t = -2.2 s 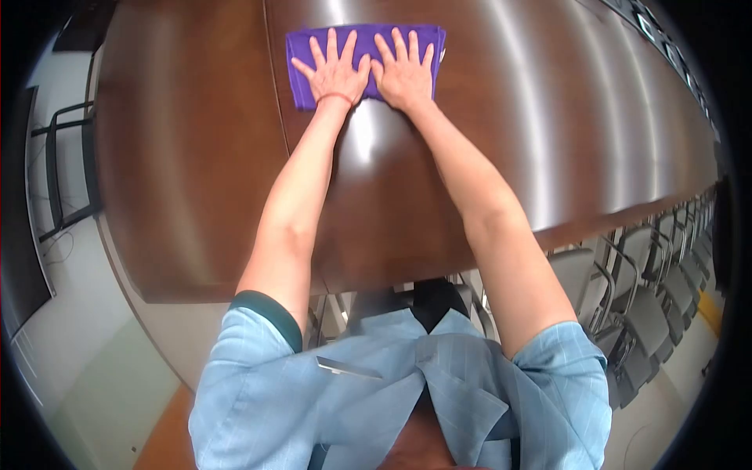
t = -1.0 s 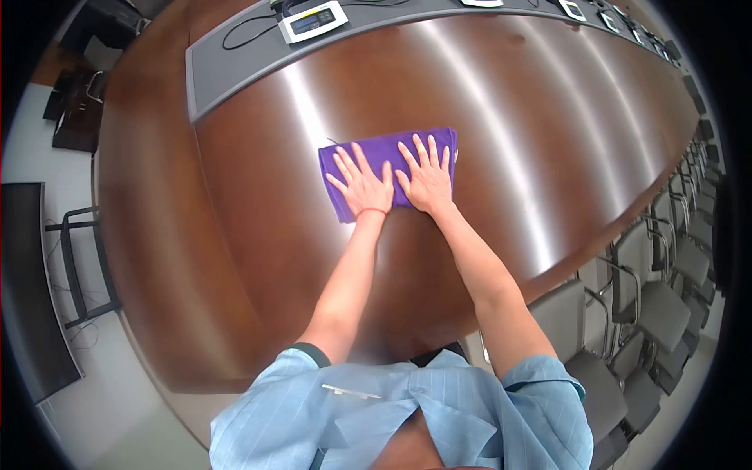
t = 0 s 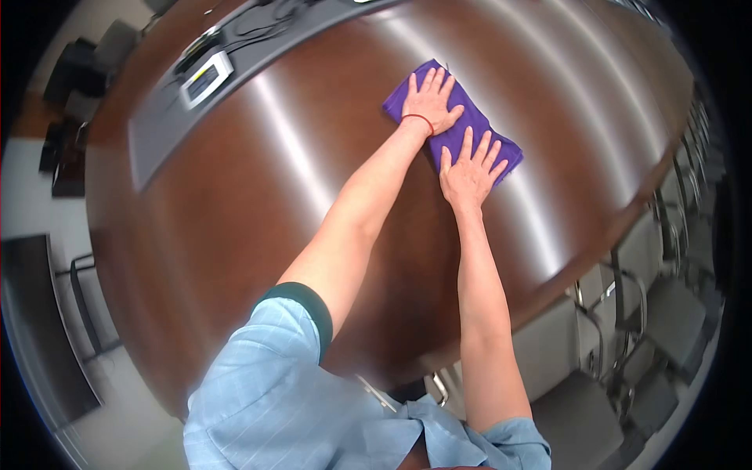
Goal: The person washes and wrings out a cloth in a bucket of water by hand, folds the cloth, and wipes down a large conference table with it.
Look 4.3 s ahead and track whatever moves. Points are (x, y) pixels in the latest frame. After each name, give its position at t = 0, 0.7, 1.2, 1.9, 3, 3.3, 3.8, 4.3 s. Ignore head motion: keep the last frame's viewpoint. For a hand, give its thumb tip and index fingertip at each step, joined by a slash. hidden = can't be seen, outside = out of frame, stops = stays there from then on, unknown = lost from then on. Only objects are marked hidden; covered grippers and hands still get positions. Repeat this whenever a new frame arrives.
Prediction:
purple cloth: (452, 123) (399, 317) (364, 333) (517, 200) (601, 125) (621, 111) (634, 95) (617, 59)
left hand: (461, 108)/(449, 75) (404, 307)/(407, 273) (364, 318)/(358, 286) (518, 181)/(519, 140) (602, 115)/(593, 86) (617, 99)/(605, 75) (633, 88)/(621, 66) (624, 68)/(612, 51)
right hand: (446, 150)/(472, 129) (379, 338)/(414, 324) (349, 353)/(382, 336) (500, 226)/(533, 208) (600, 143)/(613, 133) (624, 125)/(631, 113) unknown

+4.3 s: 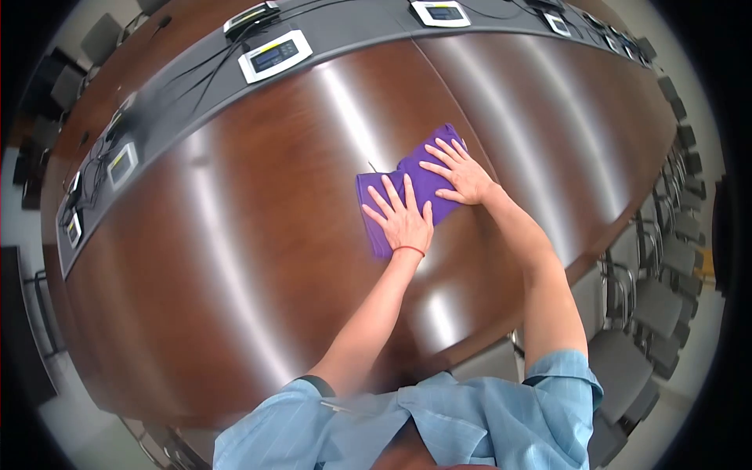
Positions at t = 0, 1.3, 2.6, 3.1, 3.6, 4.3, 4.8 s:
purple cloth: (415, 188) (286, 109) (366, 306) (179, 230) (120, 269) (171, 278) (363, 222)
left hand: (428, 203)/(403, 176) (286, 107)/(270, 90) (380, 331)/(350, 311) (191, 245)/(169, 237) (126, 278)/(114, 278) (182, 296)/(160, 287) (367, 246)/(345, 215)
right hand: (436, 193)/(422, 162) (296, 102)/(298, 78) (380, 303)/(356, 278) (185, 218)/(165, 209) (118, 265)/(109, 256) (173, 282)/(159, 263) (378, 218)/(374, 188)

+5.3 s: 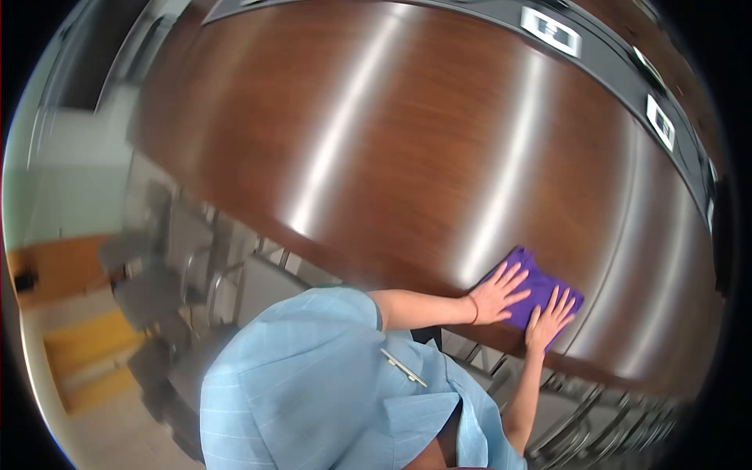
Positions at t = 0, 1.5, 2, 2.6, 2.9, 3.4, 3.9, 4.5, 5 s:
purple cloth: (529, 295) (257, 70) (327, 16) (391, 73) (357, 133) (290, 151) (201, 130) (187, 92) (229, 28)
left hand: (511, 318)/(529, 290) (255, 83)/(244, 73) (320, 26)/(314, 13) (377, 86)/(381, 62) (342, 154)/(344, 124) (282, 176)/(277, 149) (203, 146)/(195, 135) (187, 103)/(181, 96) (224, 35)/(222, 27)
right hand: (539, 305)/(559, 287) (258, 68)/(257, 55) (334, 14)/(337, 1) (411, 78)/(422, 59) (377, 134)/(385, 110) (303, 151)/(302, 125) (207, 126)/(201, 114) (188, 91)/(188, 82) (228, 27)/(233, 17)

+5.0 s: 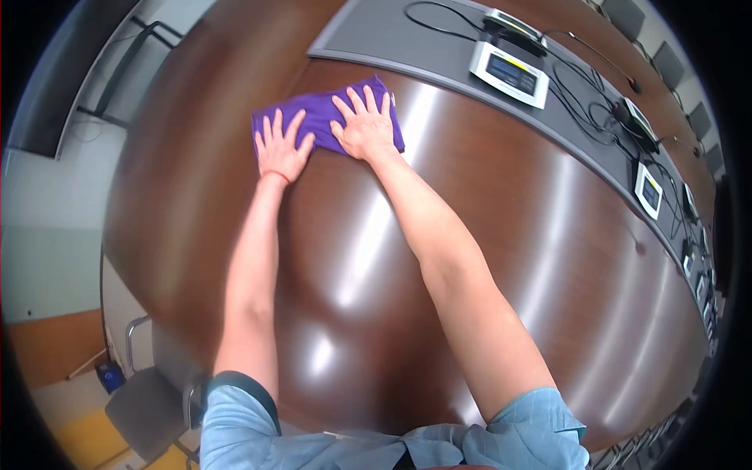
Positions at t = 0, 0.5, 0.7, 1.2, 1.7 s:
purple cloth: (325, 122) (482, 139) (510, 208) (439, 405) (409, 431)
left hand: (310, 138)/(301, 111) (472, 143)/(472, 113) (502, 217)/(508, 185) (427, 413)/(434, 394) (395, 436)/(395, 427)
right hand: (332, 123)/(337, 96) (494, 152)/(507, 128) (519, 226)/(536, 202) (445, 414)/(462, 394) (410, 447)/(415, 431)

